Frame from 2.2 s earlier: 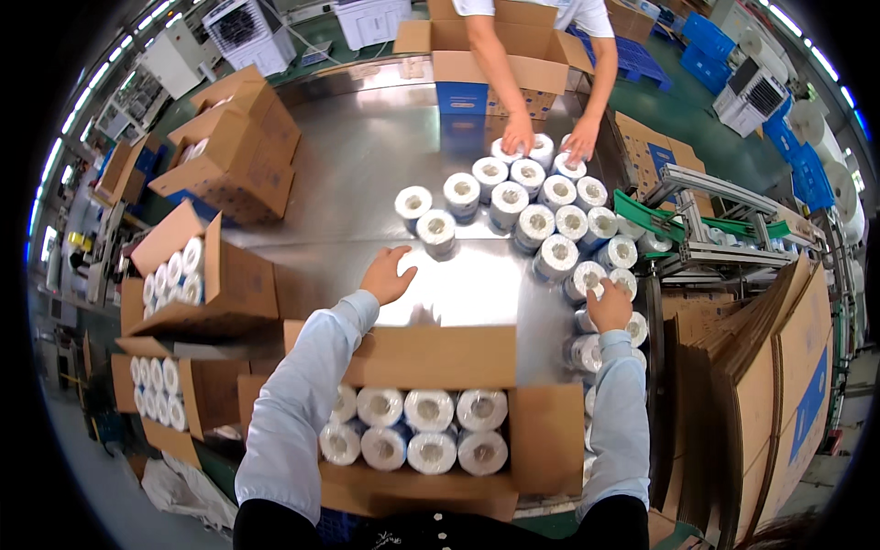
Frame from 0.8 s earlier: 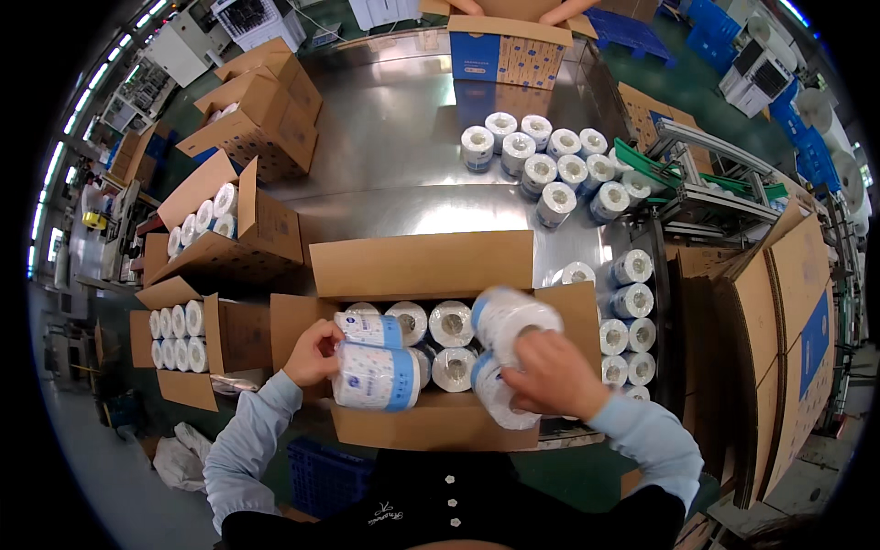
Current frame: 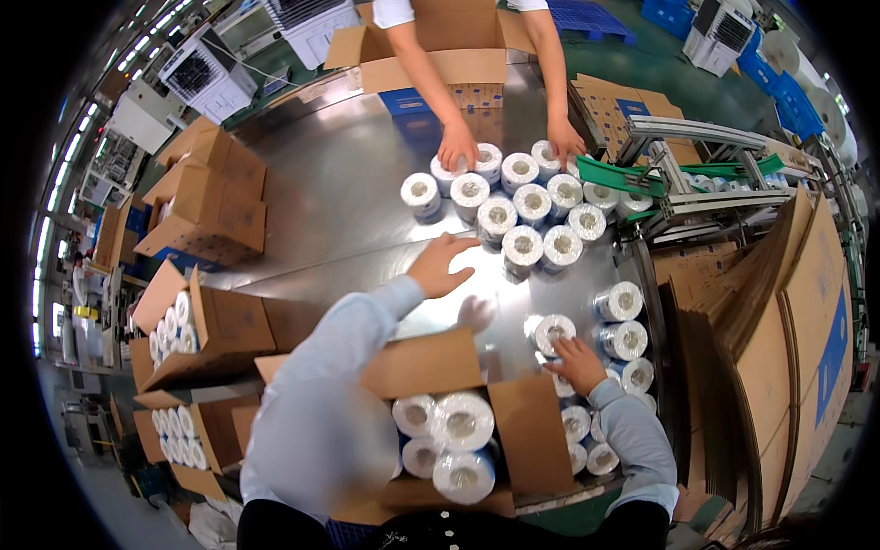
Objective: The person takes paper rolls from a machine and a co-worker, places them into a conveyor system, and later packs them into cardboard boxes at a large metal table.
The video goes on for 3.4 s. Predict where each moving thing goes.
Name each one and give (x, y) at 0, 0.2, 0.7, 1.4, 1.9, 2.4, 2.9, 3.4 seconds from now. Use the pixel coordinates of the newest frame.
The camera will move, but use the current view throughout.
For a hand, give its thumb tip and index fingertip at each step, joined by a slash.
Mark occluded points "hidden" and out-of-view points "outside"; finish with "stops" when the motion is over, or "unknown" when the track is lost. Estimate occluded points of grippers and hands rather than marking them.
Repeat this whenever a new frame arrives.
open cardboard box of rolls: (426, 433) (426, 433) (426, 433) (426, 433) (434, 390) (427, 397) (384, 396) (307, 410)
open cardboard box of rolls: (193, 437) (193, 437) (193, 437) (193, 437) (189, 424) (200, 410) (201, 369) (204, 321)
pair of wrapped paper rolls: (509, 234) (505, 230) (441, 237) (337, 492) (167, 519) stops
pair of wrapped paper rolls: (557, 355) (554, 350) (534, 350) (355, 528) (175, 516) stops
left hand: (470, 271)/(479, 245) (516, 241)/(521, 220) (447, 251)/(446, 229) (371, 475)/(376, 460) (197, 460)/(189, 476) (215, 448)/(205, 452) (216, 396)/(207, 404) (208, 365)/(212, 364)
right hand: (563, 370)/(547, 362) (558, 367)/(548, 361) (541, 370)/(540, 353) (418, 481)/(409, 471) (520, 405)/(543, 383) (493, 409)/(511, 383) (435, 408)/(453, 376) (338, 416)/(362, 378)

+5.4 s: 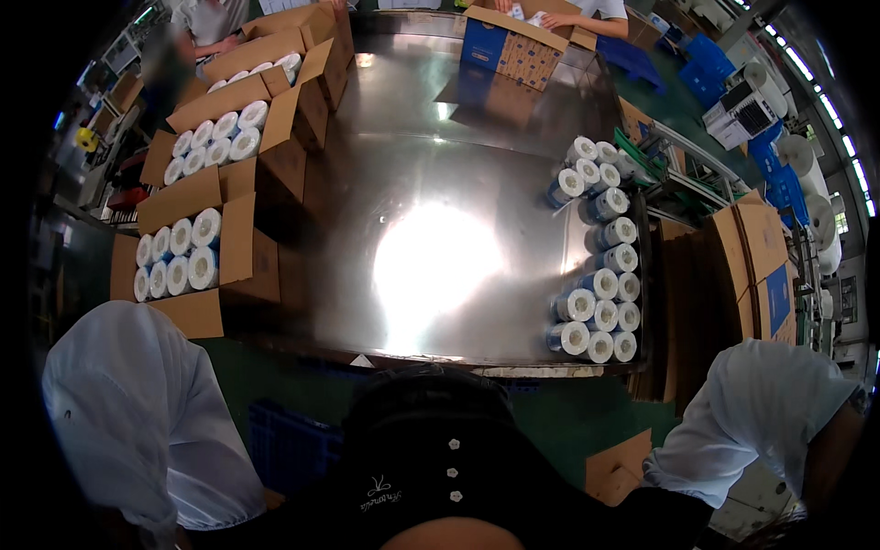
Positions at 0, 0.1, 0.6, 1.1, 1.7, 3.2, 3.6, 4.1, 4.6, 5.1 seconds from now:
cardboard box with blue label: (759, 275) (759, 275) (759, 275) (759, 275) (759, 275) (707, 239) (464, 257) (465, 227) (457, 237) (363, 264)
left hand: (308, 303)/(323, 288) (316, 301)/(330, 286) (335, 286)/(349, 273) (277, 246)/(317, 210) unknown

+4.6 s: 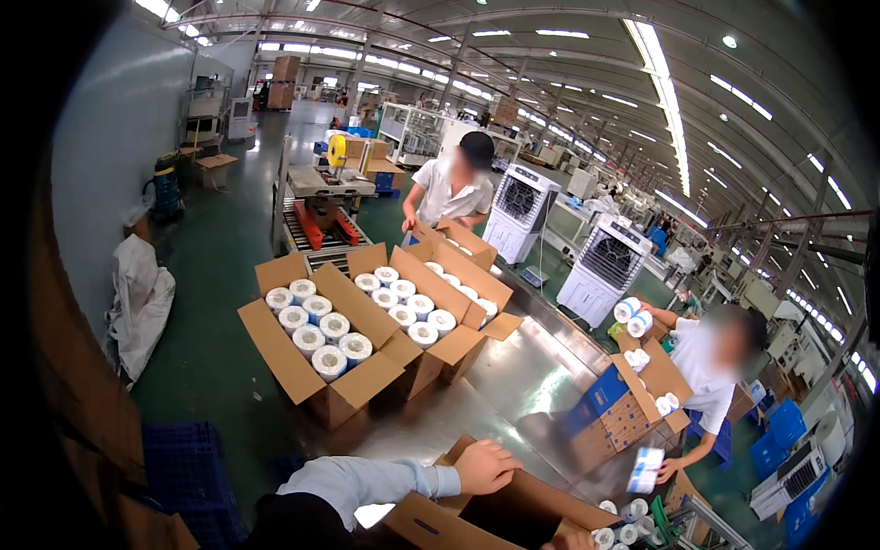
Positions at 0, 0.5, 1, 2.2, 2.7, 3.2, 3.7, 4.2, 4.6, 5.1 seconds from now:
cardboard box with blue label: (502, 511) (429, 480) (518, 498) (487, 536) (487, 541) outside outside outside stops
pair of wrapped paper rolls: hidden hidden hidden hidden hidden hidden (583, 515) (583, 515) (576, 517) (570, 471)
pair of wrapped paper rolls: hidden hidden hidden hidden hidden hidden hidden outside outside (609, 545)
left hand: (509, 477)/(519, 468) (379, 440)/(389, 433) (399, 465)/(399, 466) (407, 477)/(424, 445) (517, 502)/(509, 487) (539, 528)/(518, 508) (513, 520)/(489, 510) (558, 528)/(571, 523) (569, 525)/(577, 522) (570, 461)/(573, 458)
right hand: outside/(563, 547) (551, 546)/(567, 534) (588, 515)/(587, 514) outside outside outside outside outside outside outside/(620, 549)

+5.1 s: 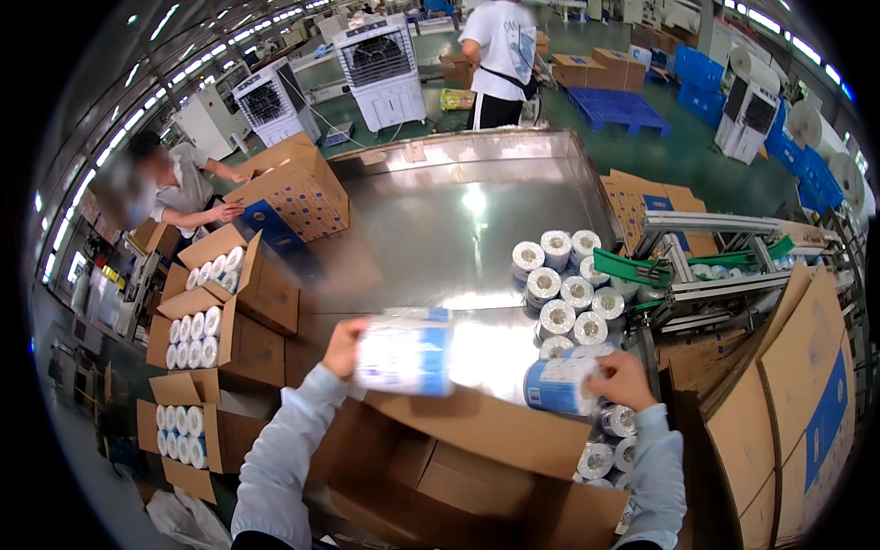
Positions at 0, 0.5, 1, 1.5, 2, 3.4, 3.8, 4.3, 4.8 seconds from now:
cardboard box with blue label: (461, 474) (461, 474) (461, 474) (442, 488) (433, 474) (433, 474) (433, 474) (393, 479) (380, 457)
pair of wrapped paper rolls: (403, 353) (389, 471) (387, 472) (341, 492) (341, 492) (341, 492) (341, 492) (341, 492) hidden
pair of wrapped paper rolls: (567, 382) (496, 494) (503, 493) (494, 500) (494, 500) (494, 500) (494, 500) (494, 500) hidden
pair of wrapped paper rolls: hidden hidden hidden (551, 378) (551, 358) (437, 492) (413, 475) (369, 488) hidden
pair of wrapped paper rolls: hidden hidden (621, 400) (621, 400) (585, 348) (508, 477) (454, 483) (405, 484) hidden
pair of wrapped paper rolls: hidden hidden hidden hidden hidden hidden hidden (592, 337) (570, 344)
pair of wrapped paper rolls: hidden hidden hidden hidden hidden hidden (612, 422) (618, 408) (612, 398)
left hand: (384, 347)/(392, 334) (391, 466)/(392, 451) (396, 471)/(403, 462) (474, 432)/(460, 428) (533, 384)/(545, 365) (417, 489)/(425, 477) (401, 493)/(419, 468) (424, 437)/(432, 423) (579, 358)/(592, 349)
right hand: (586, 388)/(592, 373) (520, 484)/(519, 477) (480, 505)/(488, 487) (439, 524)/(441, 512) (574, 356)/(574, 342) (515, 510)/(517, 491) (456, 494)/(446, 475) (611, 405)/(609, 395) (612, 408)/(612, 405)

